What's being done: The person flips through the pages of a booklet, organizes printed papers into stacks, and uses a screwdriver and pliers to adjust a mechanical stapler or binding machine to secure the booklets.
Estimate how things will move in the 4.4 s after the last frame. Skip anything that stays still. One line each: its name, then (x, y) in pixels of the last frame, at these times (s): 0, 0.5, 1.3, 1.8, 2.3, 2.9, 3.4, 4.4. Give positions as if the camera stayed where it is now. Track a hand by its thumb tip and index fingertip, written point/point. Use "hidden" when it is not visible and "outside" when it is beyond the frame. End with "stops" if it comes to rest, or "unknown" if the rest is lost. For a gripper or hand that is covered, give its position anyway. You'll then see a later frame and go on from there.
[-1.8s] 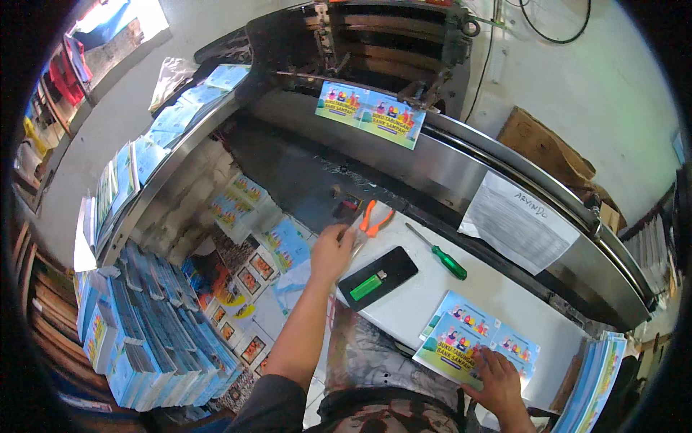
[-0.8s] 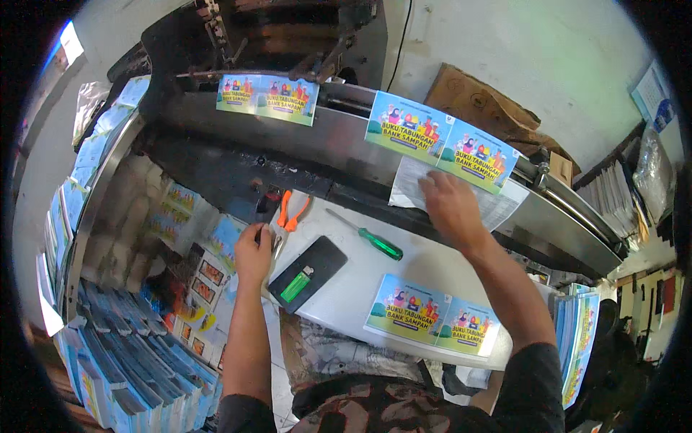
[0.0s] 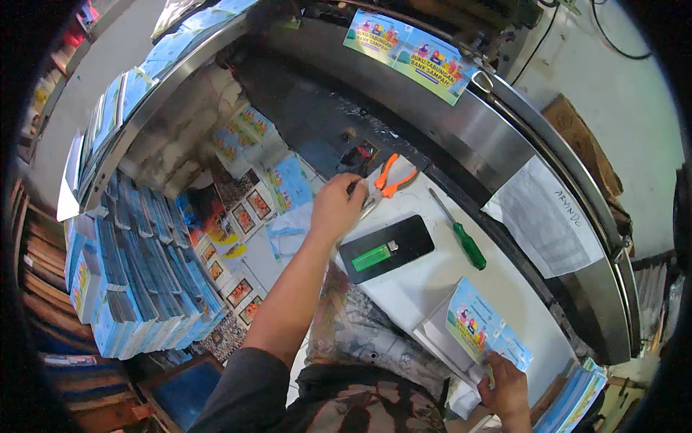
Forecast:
blue and green booklet: (481, 330) (645, 114) (654, 123) (552, 432) (510, 403) (501, 414) (493, 424) (530, 429)
left hand: (363, 184)/(358, 182) (359, 185)/(356, 183) (358, 180)/(355, 177) (458, 330)/(451, 285) (444, 371)/(453, 345) (439, 354)/(440, 351) (442, 358)/(437, 356) (429, 347)/(425, 346)
right hand: (484, 379)/(488, 360) (658, 200)/(661, 166) unknown

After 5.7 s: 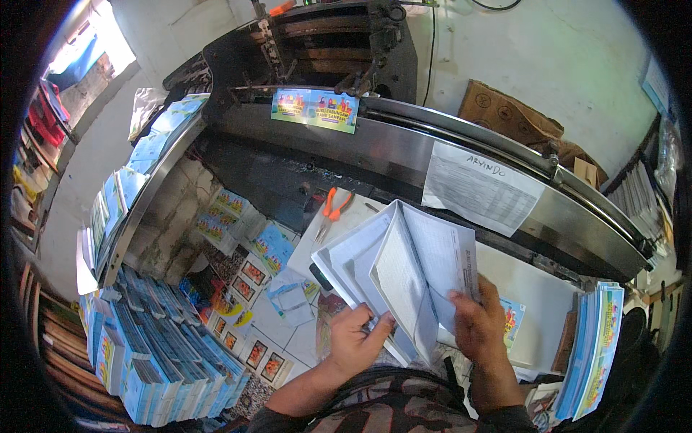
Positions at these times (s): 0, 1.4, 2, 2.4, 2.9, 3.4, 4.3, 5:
blue and green booklet: (402, 276) (421, 266) (411, 263) (406, 301) (398, 299) (397, 297) (394, 292) (430, 279)
folded white inner pages: hidden hidden hidden hidden hidden hidden (347, 288) (243, 293)
left hand: (391, 317)/(388, 312) (405, 329)/(381, 326) (374, 306)/(368, 301) (352, 297)/(357, 288) (390, 295)/(368, 261) (361, 291)/(354, 267) (321, 278)/(321, 276) (232, 275)/(231, 263)
right hand: (444, 311)/(455, 288) (446, 305)/(457, 290) (450, 292)/(460, 271) (455, 290)/(455, 260) (413, 312)/(422, 299) (438, 294)/(440, 297) (459, 289)/(450, 293) (480, 289)/(477, 285)

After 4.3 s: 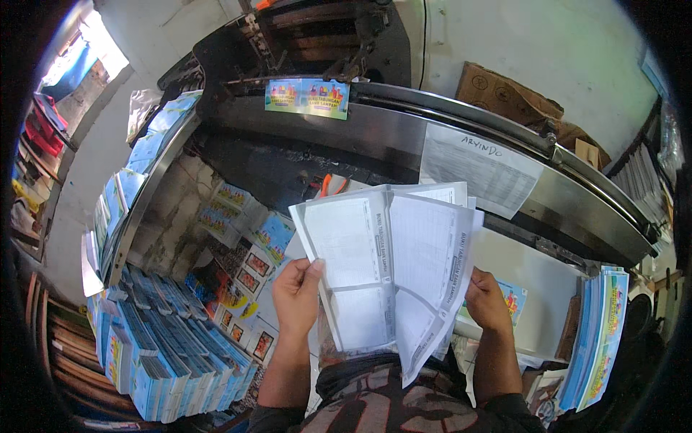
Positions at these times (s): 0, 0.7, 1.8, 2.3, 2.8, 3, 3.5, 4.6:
blue and green booklet: (391, 276) (428, 262) (499, 52) (458, 127) (458, 129) (474, 131) stops
folded white inner pages: (341, 273) (240, 281) (377, 280) (375, 280) (391, 277) (391, 277) (379, 275) (367, 285)
left hand: (316, 263)/(316, 262) (231, 265)/(229, 253) (352, 277)/(337, 251) (353, 279)/(336, 259) (401, 96)/(389, 98) (420, 96)/(412, 98) (308, 236)/(312, 240) (313, 258)/(312, 242)
right hand: (457, 272)/(449, 277) (478, 272)/(476, 269) (541, 53)/(531, 34) (449, 157)/(446, 146) (465, 260)/(469, 242) (493, 290)/(499, 277) (384, 316)/(392, 284) (424, 317)/(422, 303)

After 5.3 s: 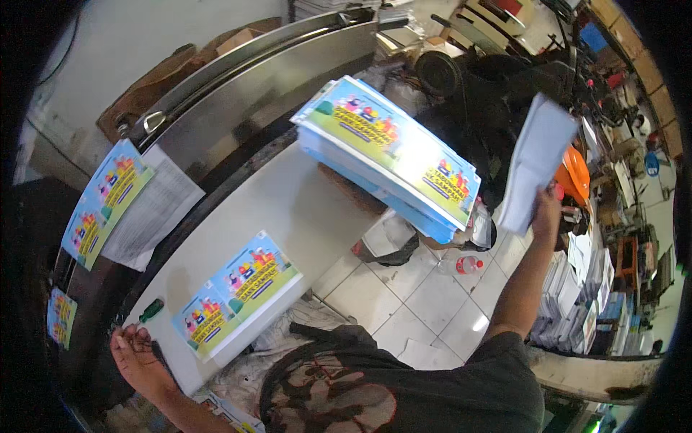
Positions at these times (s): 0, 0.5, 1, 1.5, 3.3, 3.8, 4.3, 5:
blue and green booklet: (235, 296) (235, 296) (235, 296) (235, 296) hidden (87, 48) (73, 254) (73, 254)
folded white inner pages: (537, 162) (470, 210) (462, 201) hidden hidden hidden hidden hidden
left hand: (117, 342)/(116, 327) (75, 302)/(73, 289) (73, 352)/(66, 339) (116, 381)/(109, 372) (133, 370)/(140, 372) stops
right hand: (535, 186)/(535, 178) (483, 215)/(490, 209) (453, 221)/(466, 212) (466, 166)/(485, 139) unknown

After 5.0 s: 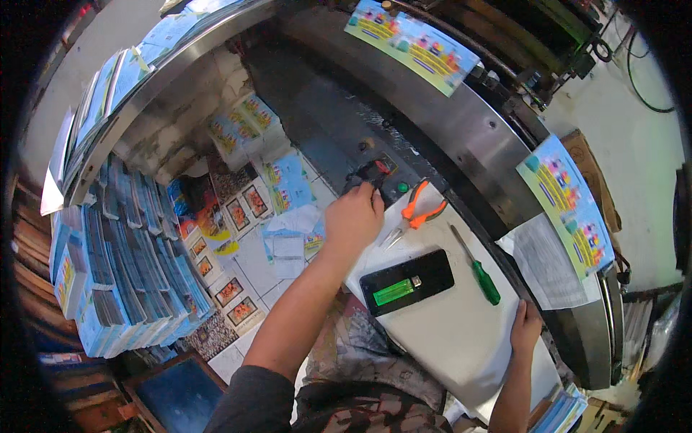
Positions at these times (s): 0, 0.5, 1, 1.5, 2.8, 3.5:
blue and green booklet: outside outside outside outside outside (451, 370)
left hand: (377, 195)/(370, 193) (378, 194)/(371, 192) (380, 196)/(373, 195) (392, 204)/(385, 199) (478, 279)/(480, 268) (344, 181)/(340, 169)
right hand: (524, 302)/(523, 300) (525, 302)/(523, 302) (527, 302)/(525, 305) (527, 328)/(536, 319) outside (432, 398)/(459, 373)

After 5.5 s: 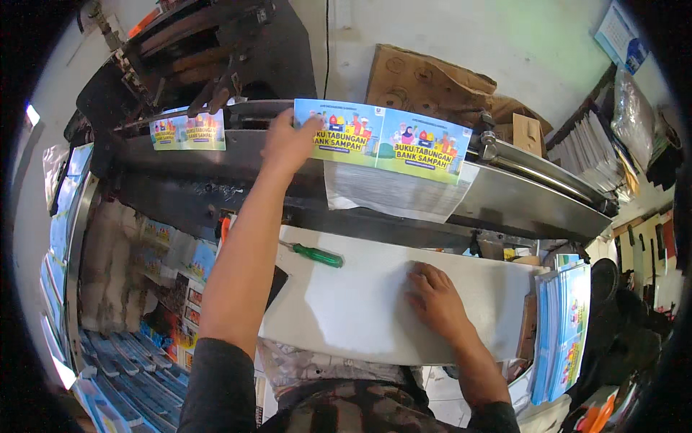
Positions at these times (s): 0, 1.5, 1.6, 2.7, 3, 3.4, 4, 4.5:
blue and green booklet: (382, 140) (199, 132) (199, 132) (204, 120) (211, 121) (207, 114) (153, 303) (388, 314)
left hand: (317, 116)/(305, 114) (224, 245)/(228, 253) (226, 245)/(229, 253) (218, 246)/(221, 250) (222, 246)/(225, 249) (223, 246)/(223, 247) (226, 257)/(220, 261) (231, 239)/(224, 234)
right hand: (412, 298)/(412, 277) (436, 290)/(436, 277) (438, 290)/(437, 278) (202, 116)/(207, 97) (206, 98)/(218, 91) (208, 98)/(217, 92) (173, 290)/(164, 281) (409, 299)/(417, 291)

